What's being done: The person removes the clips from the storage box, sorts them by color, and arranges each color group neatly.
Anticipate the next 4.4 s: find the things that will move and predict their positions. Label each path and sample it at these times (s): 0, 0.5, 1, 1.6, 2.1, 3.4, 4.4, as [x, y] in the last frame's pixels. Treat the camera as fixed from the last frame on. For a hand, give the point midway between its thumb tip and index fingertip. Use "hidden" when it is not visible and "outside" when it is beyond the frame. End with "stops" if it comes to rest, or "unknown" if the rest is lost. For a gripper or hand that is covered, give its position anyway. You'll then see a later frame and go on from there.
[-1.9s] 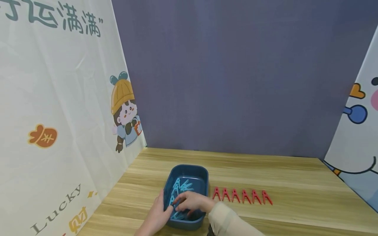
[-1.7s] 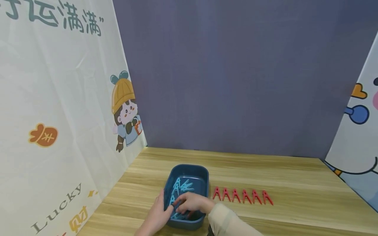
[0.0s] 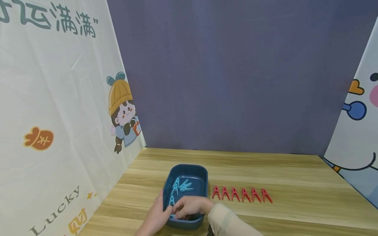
light blue clip: [174, 216] [176, 215] [178, 202] [184, 196] [193, 193] [211, 190] [216, 195]
right hand: [175, 220] [179, 218] [180, 203] [185, 196] [195, 195] [212, 192] [217, 197]

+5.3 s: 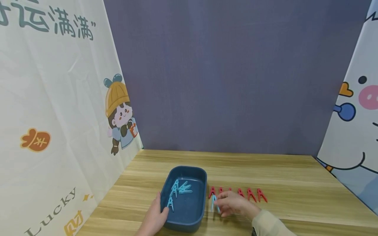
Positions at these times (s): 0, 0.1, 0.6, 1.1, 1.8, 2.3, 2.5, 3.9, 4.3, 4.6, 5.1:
light blue clip: [214, 203] [214, 203] [214, 206] [212, 208] stops
right hand: [216, 205] [216, 206] [215, 208] [215, 211] [215, 210] [214, 204] [212, 195] [181, 192] [177, 197] [174, 200] [172, 203]

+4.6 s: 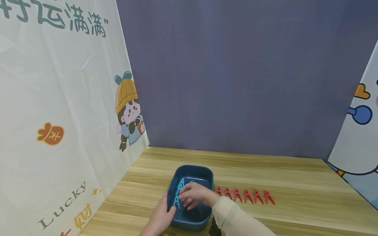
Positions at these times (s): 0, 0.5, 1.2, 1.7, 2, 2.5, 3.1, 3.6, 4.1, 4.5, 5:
light blue clip: [177, 201] [177, 201] [176, 202] [177, 207] [178, 211] [179, 217] [183, 200] [189, 193] [200, 187] [209, 185] [218, 187]
right hand: [180, 198] [179, 201] [179, 205] [175, 212] [176, 214] [176, 214] [182, 198] [189, 190] [200, 185] [209, 183] [219, 184]

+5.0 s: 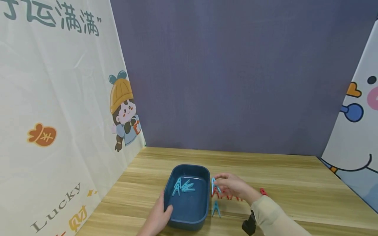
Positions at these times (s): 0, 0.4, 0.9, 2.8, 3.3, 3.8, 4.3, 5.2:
light blue clip: [214, 186] [220, 191] [225, 198] [227, 209] stops
right hand: [215, 183] [221, 188] [225, 197] [222, 190] [211, 182] [201, 182] [193, 182] [188, 187]

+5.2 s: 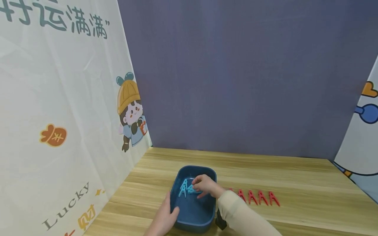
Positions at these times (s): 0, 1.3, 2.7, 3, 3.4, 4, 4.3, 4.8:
light blue clip: [194, 191] [190, 189] [200, 179] [202, 180] [206, 180] [215, 180] [219, 180] [226, 183]
right hand: [194, 188] [191, 191] [202, 178] [204, 179] [208, 179] [217, 178] [222, 179] [229, 180]

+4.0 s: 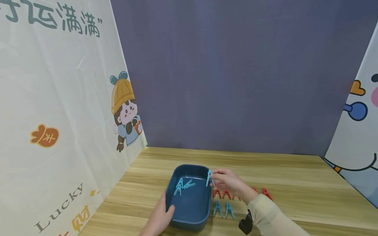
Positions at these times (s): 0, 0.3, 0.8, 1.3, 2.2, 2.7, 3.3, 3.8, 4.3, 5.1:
light blue clip: [210, 178] [214, 178] [221, 180] [226, 183] [234, 191] [238, 197] [240, 205] [241, 208] stops
right hand: [212, 176] [217, 177] [223, 178] [229, 181] [236, 191] [239, 197] [242, 206] [243, 208] [243, 209] [241, 193]

